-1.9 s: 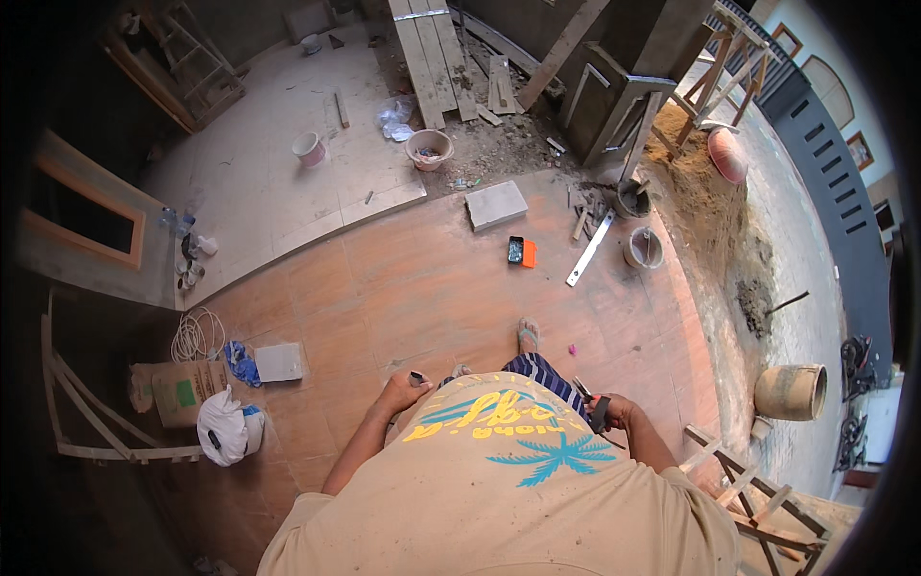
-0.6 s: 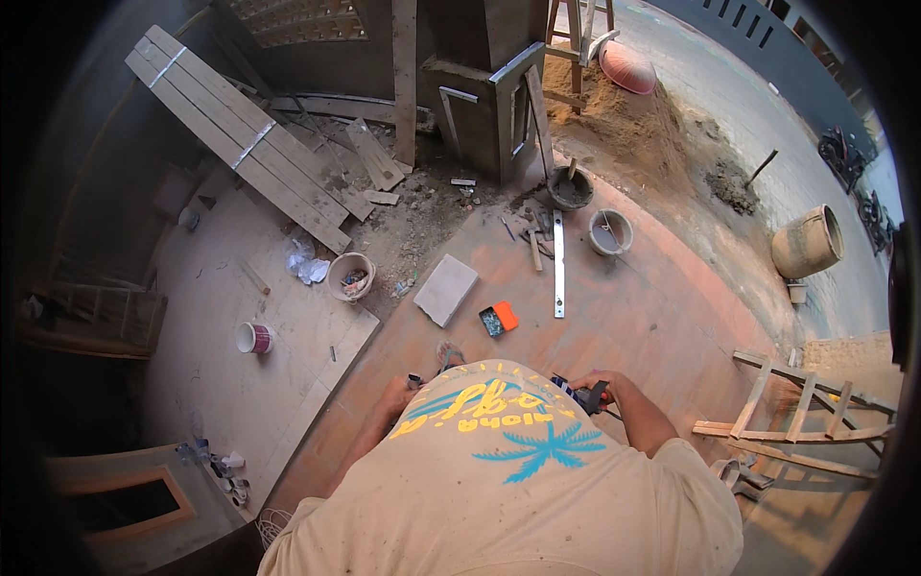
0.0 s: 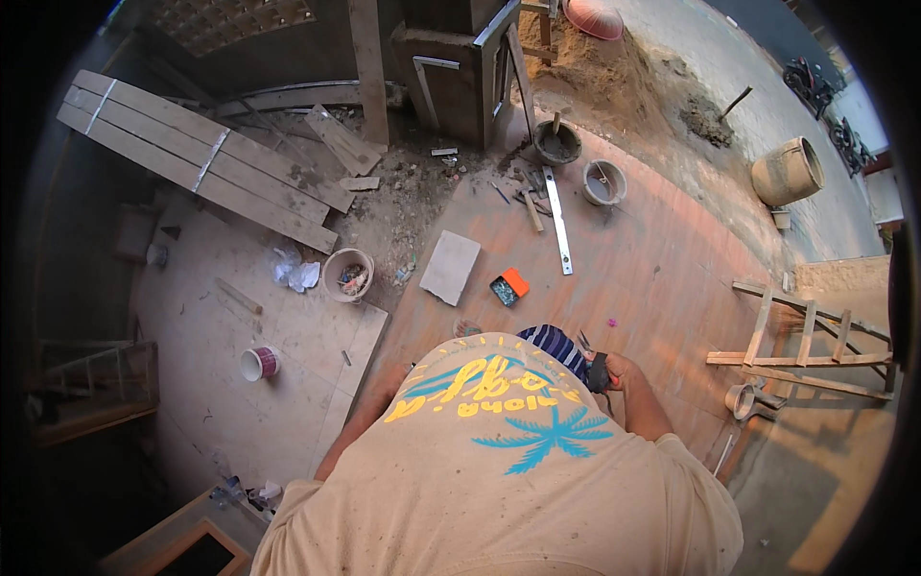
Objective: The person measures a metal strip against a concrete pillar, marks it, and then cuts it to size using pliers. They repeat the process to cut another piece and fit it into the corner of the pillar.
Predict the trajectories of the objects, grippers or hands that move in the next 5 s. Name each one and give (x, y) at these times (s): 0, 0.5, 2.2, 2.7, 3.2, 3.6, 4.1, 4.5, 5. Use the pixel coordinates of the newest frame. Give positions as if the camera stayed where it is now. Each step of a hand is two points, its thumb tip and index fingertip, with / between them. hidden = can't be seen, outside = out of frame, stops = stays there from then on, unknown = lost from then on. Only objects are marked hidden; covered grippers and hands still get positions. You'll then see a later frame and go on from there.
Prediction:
long silver metal strip: (425, 352) (401, 337) (341, 42) (374, 14) (388, 42) (404, 82) (413, 108) stops
red-handled tin snips: (587, 348) (580, 317) (581, 203) (581, 176) (534, 172) (475, 170) (464, 185) stops
blue and orange tape measure: (597, 373) (589, 348) (576, 226) (581, 201) (536, 198) (513, 194) (491, 190) (476, 188) (476, 188)
left hand: (419, 375)/(414, 379) (413, 341)/(408, 343) (371, 33)/(371, 31) (400, 10)/(399, 11) (406, 33)/(405, 35) (413, 61)/(415, 63) (426, 70)/(426, 66) (430, 67)/(430, 69) (400, 63)/(406, 65)
right hand: (587, 361)/(585, 368) (580, 326)/(578, 327) (566, 215)/(571, 219) (571, 194)/(575, 195) (529, 191)/(541, 193) (480, 190)/(487, 185) (476, 201)/(475, 192) (457, 184)/(460, 177) (417, 123)/(418, 123)

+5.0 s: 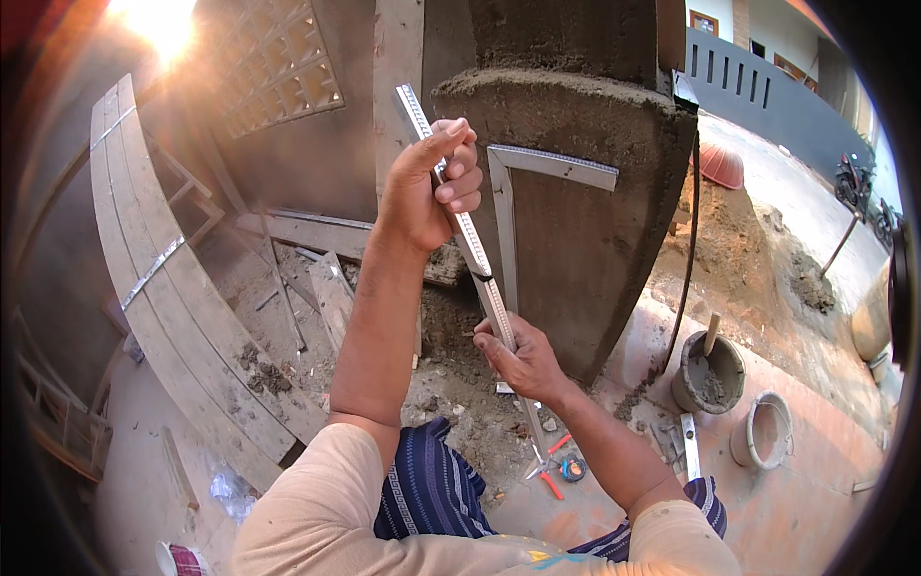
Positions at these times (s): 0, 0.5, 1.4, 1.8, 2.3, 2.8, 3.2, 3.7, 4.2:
long silver metal strip: (494, 302) (551, 266) (741, 246) (746, 256) (626, 284) (398, 178) (330, 157) (315, 156) (354, 164)
red-handled tin snips: (545, 464) (545, 464) (545, 464) (545, 464) (545, 464) (545, 464) (545, 464) (541, 459) (503, 478)
left hand: (450, 124)/(468, 134) (364, 103)/(357, 118) (614, 281)/(617, 234) (619, 295)/(630, 256) (674, 301)/(661, 272) (403, 89)/(415, 111) (306, 93)/(352, 120) (268, 106)/(332, 124) (306, 113)/(342, 136)
right hand: (479, 339)/(480, 337) (584, 307)/(571, 281) (751, 253)/(726, 217) (752, 252)/(734, 246) (699, 335)/(705, 308) (599, 451)/(594, 442) (555, 493)/(559, 489) (553, 467)/(561, 469) (517, 481)/(521, 474)

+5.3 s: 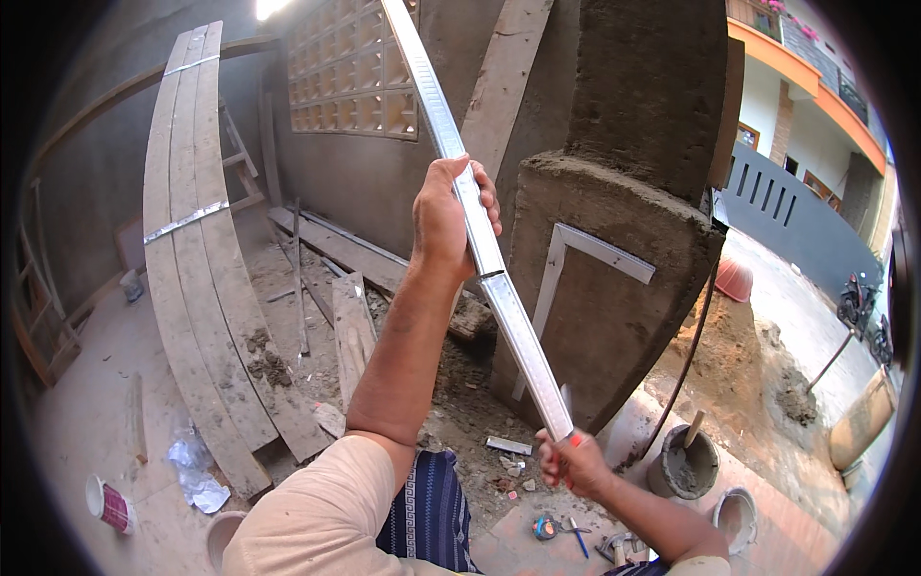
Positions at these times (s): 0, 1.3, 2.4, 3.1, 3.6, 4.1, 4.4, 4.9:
long silver metal strip: (469, 202) (579, 244) (614, 259) (589, 243) (609, 251) (611, 254) (618, 258) (618, 259)
red-handled tin snips: (570, 432) (680, 448) (690, 442) (654, 443) (663, 447) (668, 449) stops
left hand: (461, 156)/(480, 177) (587, 192)/(604, 231) (627, 224)/(634, 256) (595, 180)/(616, 226) (615, 190)/(632, 237) (616, 193)/(633, 238) (626, 201)/(640, 245) (629, 201)/(637, 244)
right hand: (553, 437)/(542, 439) (620, 425)/(601, 444) (605, 429)/(597, 444) (576, 433)/(577, 447) (582, 435)/(589, 448) stops

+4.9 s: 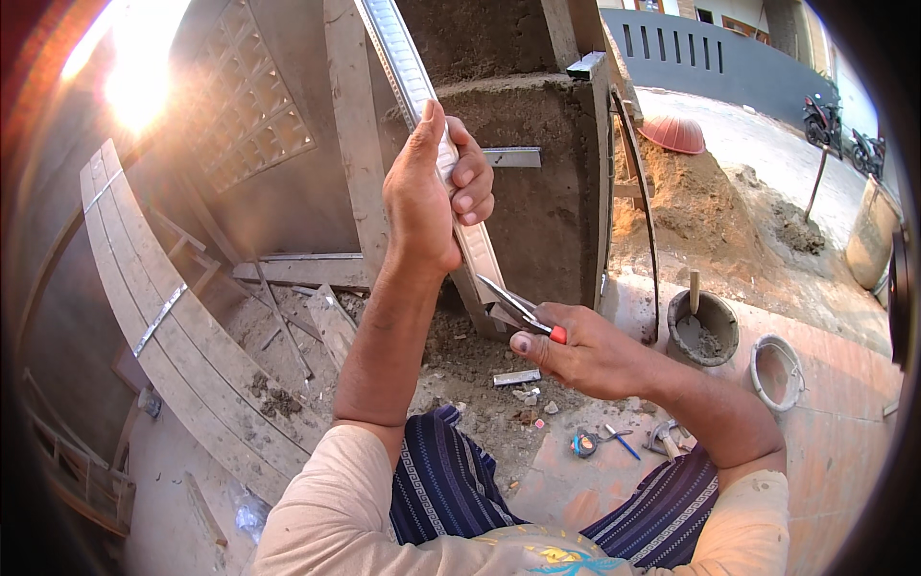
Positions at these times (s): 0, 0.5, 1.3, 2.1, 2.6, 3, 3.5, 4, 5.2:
long silver metal strip: (445, 158) (447, 160) (460, 170) (520, 230) (518, 222) (531, 219) (542, 199) (582, 207) (583, 229)
red-handled tin snips: (535, 321) (536, 322) (541, 327) (586, 338) (580, 343) (575, 347) (563, 344) (562, 344) (561, 352)
left hand: (421, 105)/(460, 135) (431, 107)/(463, 135) (452, 107)/(476, 145) (537, 140)/(545, 184) (527, 134)/(544, 180) (550, 143)/(557, 193) (575, 158)/(561, 193) (613, 214)/(581, 223) (609, 259)/(594, 258)
right hand: (514, 336)/(539, 354) (513, 335)/(540, 354) (517, 337)/(547, 371) (583, 367)/(606, 373) (573, 372)/(601, 378) (561, 369)/(585, 384) (555, 360)/(555, 380) (539, 383)/(572, 380) (549, 381)/(565, 376)

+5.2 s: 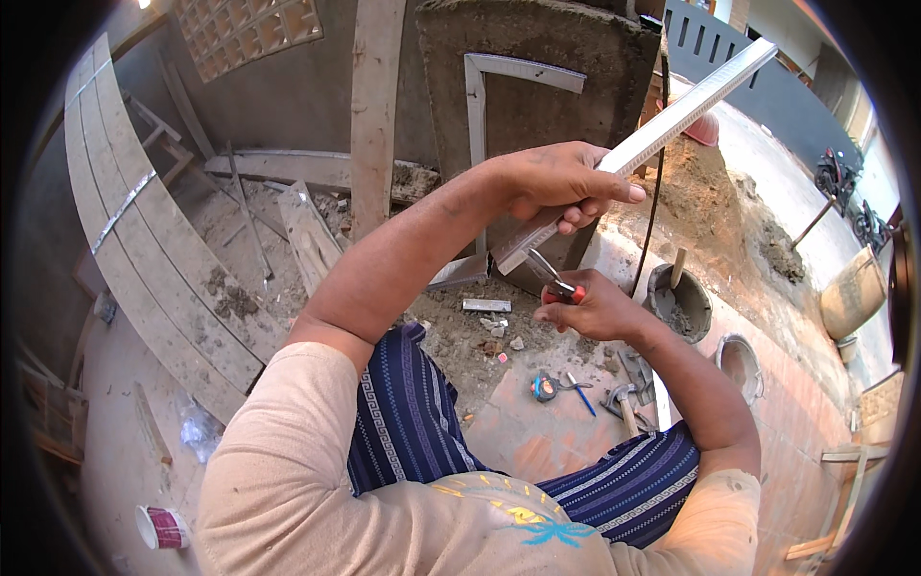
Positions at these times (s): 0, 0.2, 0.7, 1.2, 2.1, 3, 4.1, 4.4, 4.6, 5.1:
long silver metal strip: (619, 163) (612, 167) (607, 193) (616, 244) (618, 261) (616, 268) (600, 242) (590, 130) (469, 18) (492, 15)
red-handled tin snips: (558, 284) (559, 283) (566, 280) (583, 301) (574, 312) (566, 314) (553, 341) (541, 310) (565, 241) (572, 223)
left hand: (642, 198)/(620, 195) (637, 199)/(614, 195) (622, 228)/(598, 219) (627, 259)/(607, 267) (625, 266)/(608, 285) (624, 275)/(612, 294) (613, 268)/(589, 270) (636, 157)/(613, 152) outside outside
right hand: (542, 311)/(556, 310) (544, 318)/(558, 315) (566, 306)/(579, 302) (596, 327)/(610, 314) (593, 331)/(602, 319) (597, 323)/(603, 320) (575, 352)/(586, 342) (549, 331)/(562, 326) (549, 269)/(561, 274) (574, 260)/(582, 262)

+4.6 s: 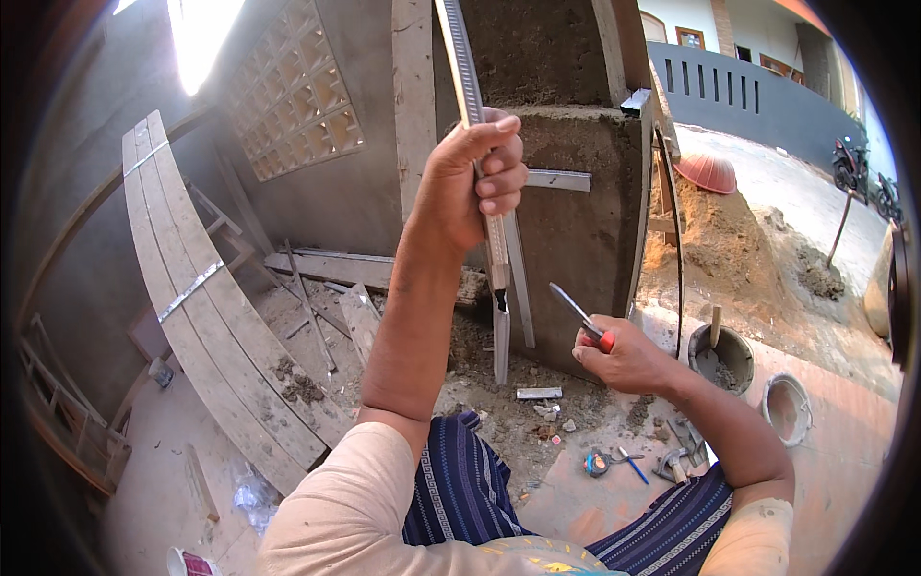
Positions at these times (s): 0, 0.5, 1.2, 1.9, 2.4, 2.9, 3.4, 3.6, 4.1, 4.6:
long silver metal strip: (482, 166) (496, 163) (502, 160) (551, 164) (557, 166) (521, 173) (532, 182) (544, 186) (577, 160) (596, 171)
red-handled tin snips: (591, 327) (589, 312) (626, 311) (658, 287) (667, 283) (637, 302) (650, 277) (656, 268) (734, 237) (744, 230)
left hand: (507, 118)/(502, 130) (512, 109)/(505, 113) (496, 107)/(479, 124) (552, 116)/(537, 128) (560, 115)/(548, 140) (496, 104)/(488, 128) (539, 126)/(533, 121) (550, 147)/(557, 128) (569, 171)/(569, 143) (600, 182)/(603, 154)
right hand: (579, 353)/(592, 355) (593, 341)/(602, 342) (603, 329)/(613, 302) (628, 288)/(652, 237) (639, 283)/(661, 238) (609, 321)/(623, 283) (621, 307)/(621, 292) (621, 292)/(624, 281) (689, 241)/(698, 207) (704, 232)/(721, 174)

